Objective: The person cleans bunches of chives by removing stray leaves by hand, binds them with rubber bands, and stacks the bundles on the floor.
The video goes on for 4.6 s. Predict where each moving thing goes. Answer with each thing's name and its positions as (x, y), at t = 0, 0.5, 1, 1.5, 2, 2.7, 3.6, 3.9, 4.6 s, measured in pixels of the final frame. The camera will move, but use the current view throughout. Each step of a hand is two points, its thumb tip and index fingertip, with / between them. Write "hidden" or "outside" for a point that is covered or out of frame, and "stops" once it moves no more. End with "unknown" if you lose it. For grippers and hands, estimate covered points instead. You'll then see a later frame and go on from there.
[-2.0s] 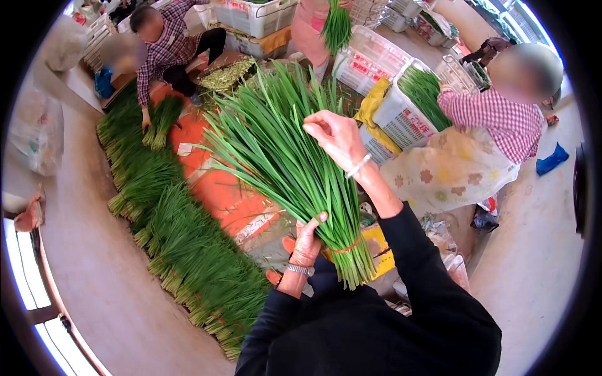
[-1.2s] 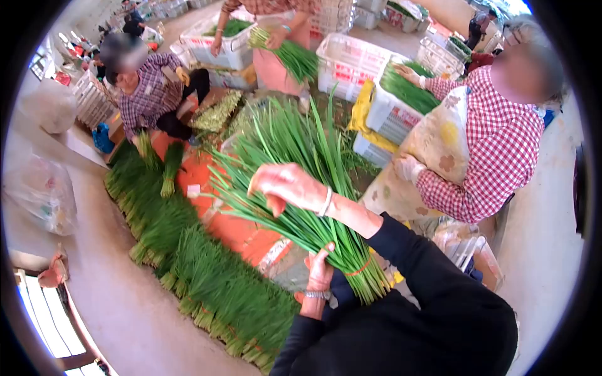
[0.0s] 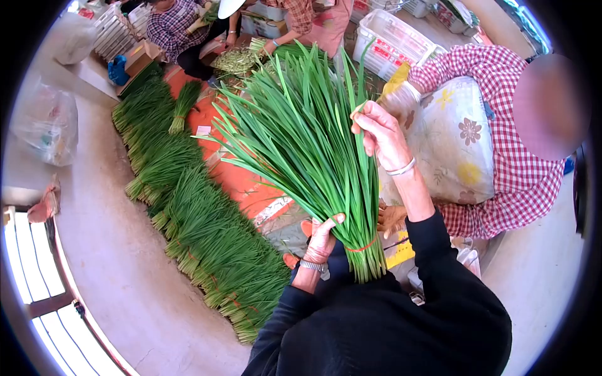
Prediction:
chive bunch with a thin orange band: (318, 155) (328, 150) (324, 154) (325, 169) (332, 167) (331, 168) (332, 169) (331, 173) (339, 173)
left hand: (341, 217)/(337, 203) (346, 219)/(340, 204) (345, 225)/(340, 210) (349, 234)/(344, 219) (353, 232)/(346, 220) (352, 229)/(346, 217) (351, 225)/(343, 211) (352, 224)/(343, 210) (358, 221)/(349, 205)
right hand: (359, 115)/(357, 118) (306, 41)/(304, 42) (292, 68)/(298, 71) (302, 47)/(305, 50) (269, 65)/(271, 60) (253, 24)/(250, 29) (275, 62)/(278, 60) (295, 94)/(294, 95) (237, 52)/(245, 60)

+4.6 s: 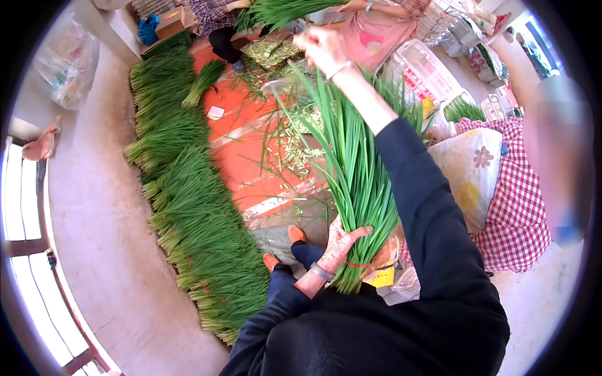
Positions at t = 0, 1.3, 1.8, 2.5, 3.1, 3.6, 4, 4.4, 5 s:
chive bunch with a thin orange band: (359, 179) (444, 213) stops
chive bunch with a knotted red tie: hidden hidden (248, 336) (244, 318) (242, 313) (244, 295) (235, 240) (240, 166) (220, 245)
left hand: (369, 229)/(363, 211) (270, 270)/(269, 270) (249, 321)/(252, 325) (227, 318)/(226, 328) (236, 312)/(232, 317) (256, 306)/(238, 291) (251, 277)/(253, 261) (237, 244)/(225, 220) (219, 275)/(218, 255)
right hand: (294, 38)/(300, 48) (260, 283)/(259, 279) (285, 296)/(286, 292) (266, 280)/(267, 281) (265, 283)/(267, 283) (265, 277)/(268, 292) (255, 248)/(249, 254) (253, 210)/(252, 178) (241, 287)/(239, 258)

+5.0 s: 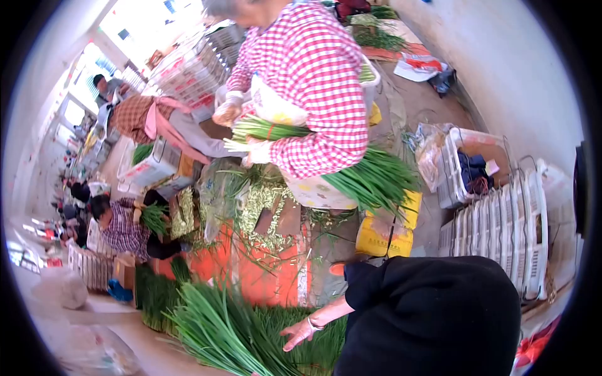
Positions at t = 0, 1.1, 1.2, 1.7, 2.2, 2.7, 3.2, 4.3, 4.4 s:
chive bunch with a knotted red tie: (235, 343) (317, 340) (319, 349) (323, 356) (279, 366) (252, 340) (275, 325) (283, 318) (274, 319)
left hand: (258, 356)/(256, 348) (309, 349)/(321, 333) (317, 354)/(324, 339) (312, 362)/(318, 349) outside/(285, 369) (267, 361)/(262, 351) (300, 361)/(269, 350) (296, 365)/(289, 350) (290, 366)/(286, 350)
right hand: (283, 350)/(281, 336) (300, 311)/(310, 316) (300, 321)/(312, 324) (303, 325)/(311, 325) (290, 331)/(284, 325) (286, 305)/(287, 311) (305, 325)/(311, 336) (299, 198)/(292, 197) (266, 189)/(258, 186)

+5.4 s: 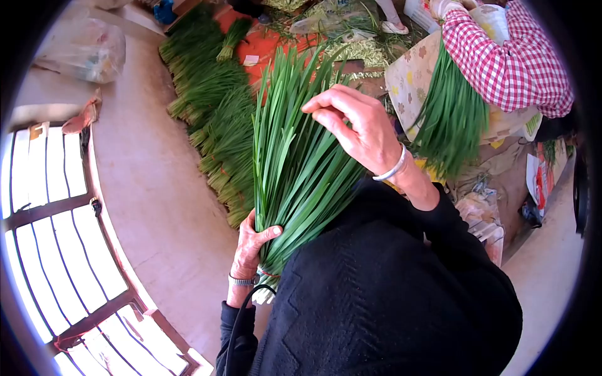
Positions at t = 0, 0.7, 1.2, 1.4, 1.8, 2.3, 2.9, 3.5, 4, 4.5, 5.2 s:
chive bunch with a knotted red tie: (296, 183) (296, 168) (307, 170) (302, 165) (299, 162) (296, 154) (303, 130) (300, 104) (271, 111) (265, 113) (269, 127)
left hand: (282, 229)/(274, 206) (289, 223)/(274, 204) (294, 236)/(267, 228) (290, 229)/(265, 221) (288, 225)/(263, 218) (285, 221)/(258, 214) (289, 202)/(261, 194) (273, 159)/(266, 153) (243, 158)/(246, 152) (241, 164)/(244, 157) (243, 177)/(247, 169)
right hand: (319, 114)/(319, 109) (303, 101)/(309, 102) (355, 23)/(342, 14) (322, 64)/(321, 62) (329, 91)/(332, 82) (318, 51)/(319, 43) (303, 36)/(296, 37) outside outside (285, 11)/(287, 16) outside

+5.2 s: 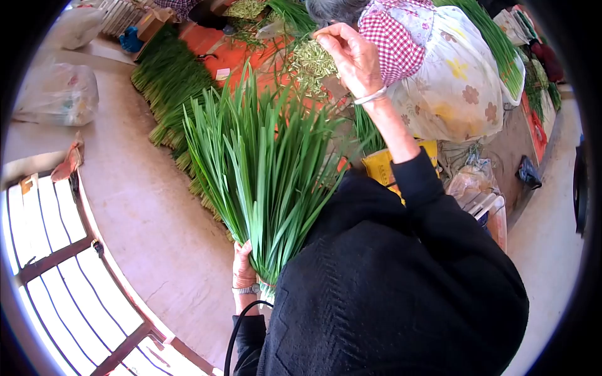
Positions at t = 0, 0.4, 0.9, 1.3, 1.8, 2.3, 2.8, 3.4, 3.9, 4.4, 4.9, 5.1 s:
chive bunch with a knotted red tie: (265, 188) (264, 191) (260, 195) (258, 197) (257, 197) (257, 199) (256, 200) (253, 198) (205, 183) (279, 91) (265, 105) (240, 107)
left hand: (252, 242)/(252, 228) (251, 244)/(251, 229) (250, 247)/(251, 232) (246, 248)/(249, 233) (248, 247)/(251, 233) (248, 248)/(251, 234) (247, 248)/(251, 235) (238, 245)/(248, 236) (200, 206)/(200, 195) (257, 156)/(264, 156) (258, 119)/(267, 108) (243, 125)/(243, 116)
right hand: (321, 41)/(319, 37) (272, 107)/(271, 102) (257, 128)/(261, 124) (291, 102)/(292, 102) (295, 162)/(295, 159) (292, 173)/(295, 170) (292, 163)/(297, 161) (280, 173)/(287, 171) (263, 191)/(267, 150) (313, 123)/(302, 122) (312, 127)/(300, 128) (281, 123)/(277, 106)

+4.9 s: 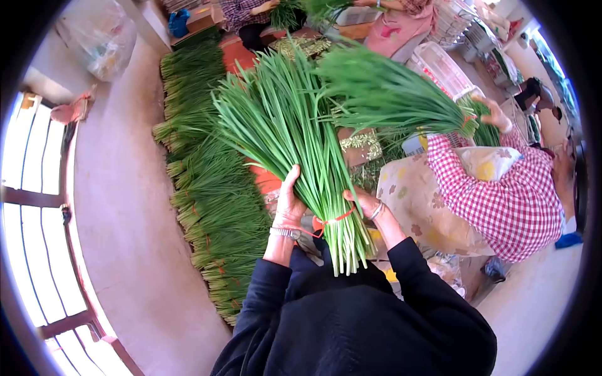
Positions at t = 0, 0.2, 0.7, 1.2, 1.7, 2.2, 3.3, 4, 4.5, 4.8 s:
chive bunch with a knotted red tie: (306, 155) (281, 147) (229, 163) (292, 217) (286, 256) (265, 244) (250, 272) (242, 284) (247, 280) (248, 279)
left hand: (296, 166)/(304, 159) (280, 167)/(278, 157) (239, 190)/(244, 177) (281, 220)/(298, 214) (269, 276)/(279, 265) (249, 272)/(260, 261) (236, 291)/(244, 273) (227, 315)/(232, 318) (233, 286)/(228, 283) (230, 272)/(226, 267)
right hand: (344, 193)/(326, 189) (319, 180)/(311, 159) (241, 181)/(263, 139) (300, 207)/(312, 185) (311, 252)/(322, 226) (301, 238)/(305, 221) (264, 291)/(284, 256) (252, 303)/(271, 267) (257, 296)/(270, 260) (258, 293)/(271, 257)

